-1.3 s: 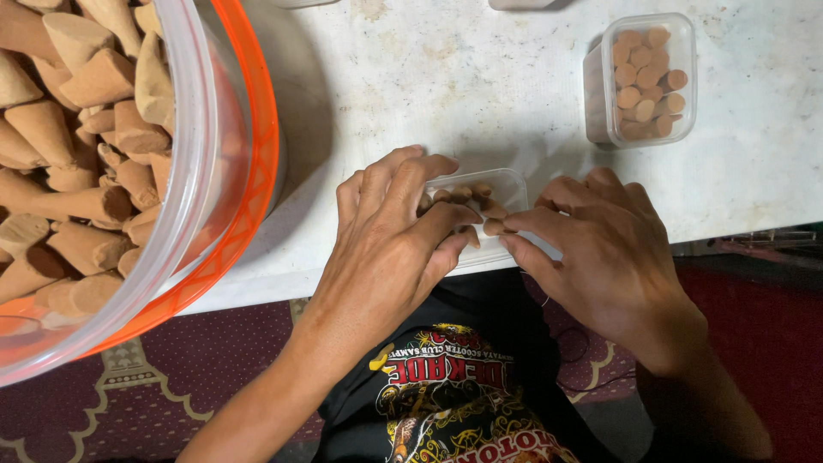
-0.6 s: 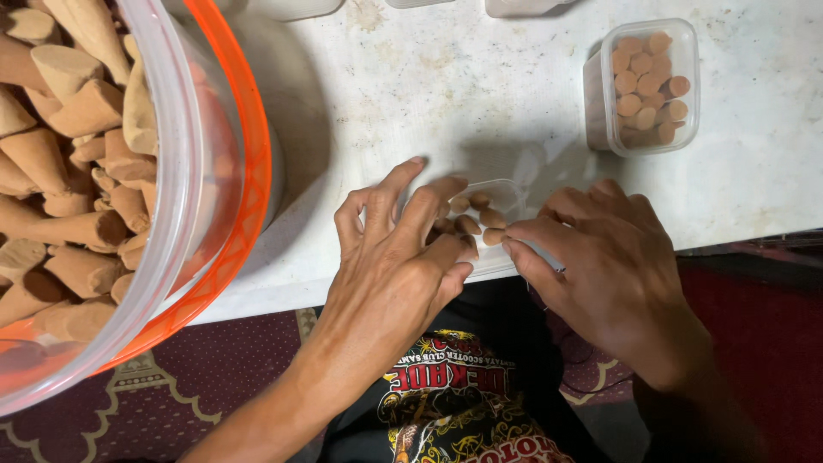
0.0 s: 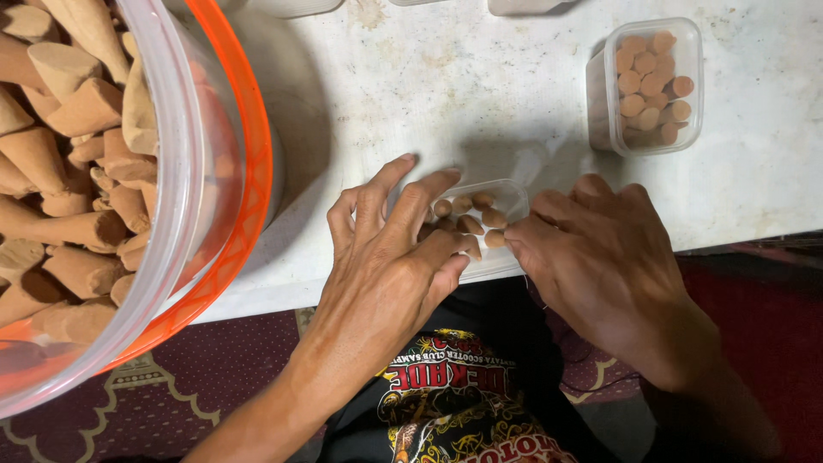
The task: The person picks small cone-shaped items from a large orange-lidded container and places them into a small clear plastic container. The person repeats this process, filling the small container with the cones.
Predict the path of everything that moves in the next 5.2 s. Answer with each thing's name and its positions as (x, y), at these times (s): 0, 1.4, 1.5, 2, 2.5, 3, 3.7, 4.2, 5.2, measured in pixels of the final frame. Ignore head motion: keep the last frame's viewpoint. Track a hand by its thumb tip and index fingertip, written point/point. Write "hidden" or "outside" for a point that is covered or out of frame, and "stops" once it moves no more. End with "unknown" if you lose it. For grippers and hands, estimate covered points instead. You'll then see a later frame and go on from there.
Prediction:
small clear plastic container: (476, 229) (436, 259) (436, 259) (436, 259) (467, 228) (468, 222) (467, 228) (467, 227) (461, 232)
small brown cone: hidden hidden hidden (269, 248) (491, 243) (479, 227) (472, 227) (482, 228) hidden
left hand: (462, 259)/(455, 252) outside outside outside (454, 259)/(458, 234) (460, 238)/(466, 216) (454, 239)/(455, 211) (434, 246)/(437, 217) (433, 242)/(421, 186)
right hand: (521, 237)/(532, 254) (91, 236)/(131, 228) (81, 221)/(148, 210) (283, 250)/(233, 182) (510, 258)/(487, 242) (488, 236)/(481, 224) (489, 237)/(483, 224) (504, 239)/(493, 220) (490, 245)/(508, 183)

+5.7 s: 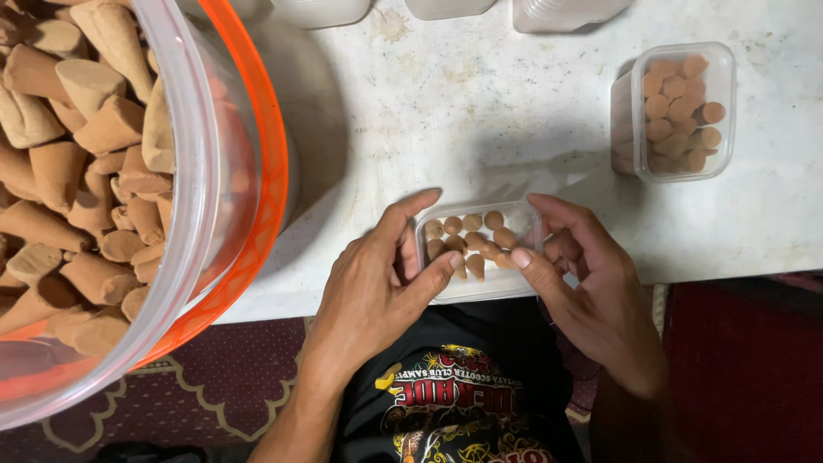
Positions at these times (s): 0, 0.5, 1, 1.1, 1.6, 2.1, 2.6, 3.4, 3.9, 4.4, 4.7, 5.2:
small brown cone: hidden hidden hidden hidden hidden hidden hidden hidden hidden outside (214, 281) (542, 256)
left hand: (455, 260)/(440, 198) (413, 230)/(425, 200) (377, 413)/(402, 304) outside/(323, 427) outside outside unknown
right hand: (522, 258)/(532, 202) (535, 246)/(542, 196) (481, 253)/(471, 232) (429, 288)/(404, 251) outside (51, 188)/(113, 182) (29, 258)/(84, 241) (31, 218)/(64, 216) outside outside (215, 328)/(225, 289) (536, 288)/(540, 254)

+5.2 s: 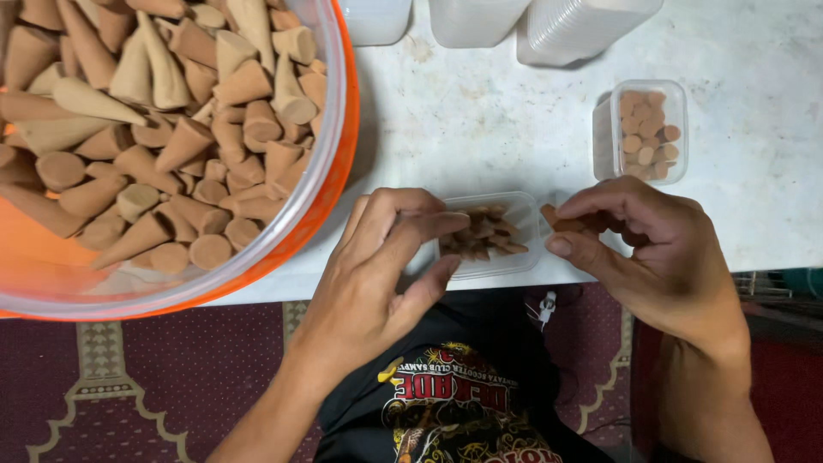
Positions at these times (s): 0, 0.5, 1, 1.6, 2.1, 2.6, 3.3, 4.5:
small brown cone: (559, 219) (503, 229) (467, 228) (463, 228) (462, 227) hidden hidden hidden
left hand: (456, 257)/(460, 219) (450, 220)/(455, 193) (449, 216)/(455, 198) (448, 215)/(452, 200) (446, 216)/(449, 205) (437, 276)/(452, 212) (4, 98)/(38, 98) (444, 245)/(464, 222)
right hand: (555, 245)/(557, 218) (510, 240)/(525, 226) (466, 229)/(476, 232) (471, 225)/(463, 228) (470, 232)/(461, 225) (494, 223)/(484, 198) (156, 153)/(146, 114) (531, 238)/(546, 221)

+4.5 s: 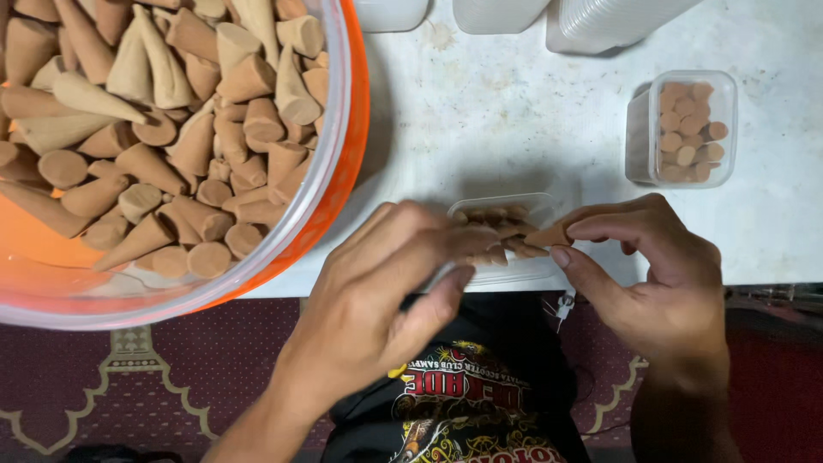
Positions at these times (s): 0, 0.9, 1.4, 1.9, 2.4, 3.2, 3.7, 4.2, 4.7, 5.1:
small brown cone: (549, 235) (503, 224) (502, 222) (500, 223) (494, 224) hidden hidden hidden hidden hidden
small brown cone: hidden hidden hidden hidden hidden hidden hidden (335, 213) (570, 221) (537, 218)
left hand: (461, 266)/(484, 240) (469, 247)/(475, 189) (471, 246)/(475, 187) (470, 246)/(474, 188) (473, 267)/(461, 194) outside/(44, 131) outside (137, 275)/(195, 278) (478, 221)/(516, 200) (500, 215)/(519, 175)
right hand: (556, 248)/(573, 233) (507, 233)/(507, 234) (516, 235)/(508, 230) (512, 242)/(506, 233) (548, 235)/(525, 212) (151, 181)/(138, 168) (186, 141)/(217, 147) (339, 245)/(344, 200) (571, 233)/(589, 216) (532, 228)/(551, 221)

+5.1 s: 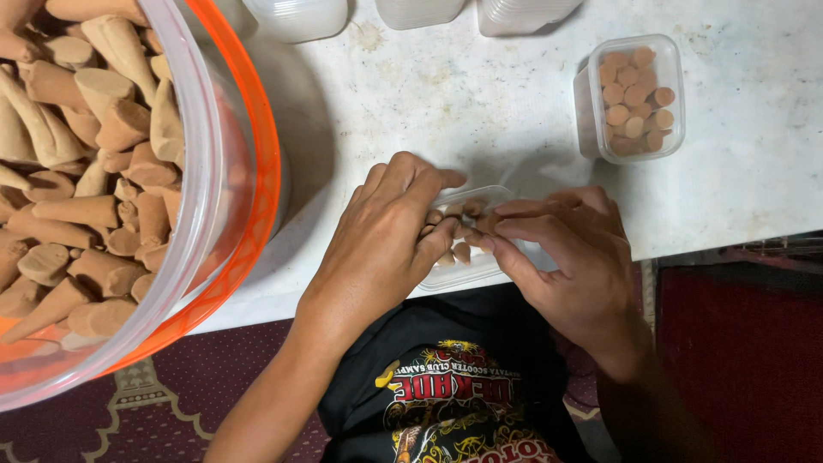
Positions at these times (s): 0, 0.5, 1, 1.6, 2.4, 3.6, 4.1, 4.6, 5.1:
small clear plastic container: (469, 238) (468, 239) (472, 240) (471, 239) (449, 239) stops
small brown cone: hidden hidden hidden hidden hidden hidden (52, 249) (159, 244) (445, 261)
left hand: (448, 225)/(463, 182) (454, 230)/(464, 191) (454, 232)/(468, 195) (452, 225)/(461, 188) (328, 440)/(367, 341) outside outside outside (415, 313)/(400, 224)
right hand: (484, 234)/(498, 227) (489, 231)/(481, 223) (510, 217)/(479, 234) (542, 232)/(499, 220) (454, 245)/(420, 249) (130, 205)/(131, 236) (92, 220)/(100, 245) (209, 221)/(167, 194) (469, 279)/(462, 251)

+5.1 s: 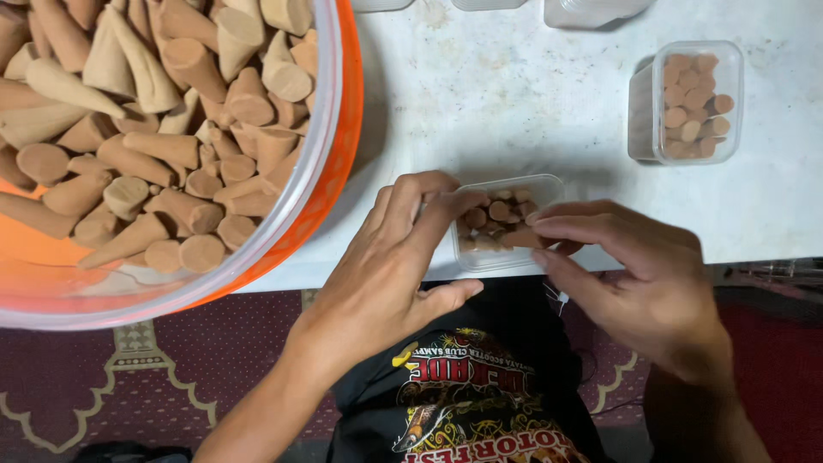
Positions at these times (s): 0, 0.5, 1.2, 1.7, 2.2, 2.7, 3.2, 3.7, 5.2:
small clear plastic container: (508, 223) (511, 223) (510, 223) (510, 222) (509, 219) (516, 224) (513, 222) (397, 309) (397, 309)
small brown cone: (521, 238) (490, 236) (485, 235) (483, 234) (483, 232) (498, 245) (498, 245) hidden hidden
left hand: (482, 287)/(479, 198) (493, 271)/(470, 205) (493, 270)/(466, 203) (493, 267)/(467, 203) (493, 268)/(472, 196) (505, 285)/(482, 199) (511, 295)/(464, 193) outside outside
right hand: (539, 259)/(536, 230) (488, 245)/(500, 247) (498, 252)/(490, 241) (498, 250)/(484, 239) (496, 252)/(483, 239) (570, 223)/(573, 193) (584, 208)/(580, 182) (368, 254)/(399, 253) (138, 186)/(145, 201)

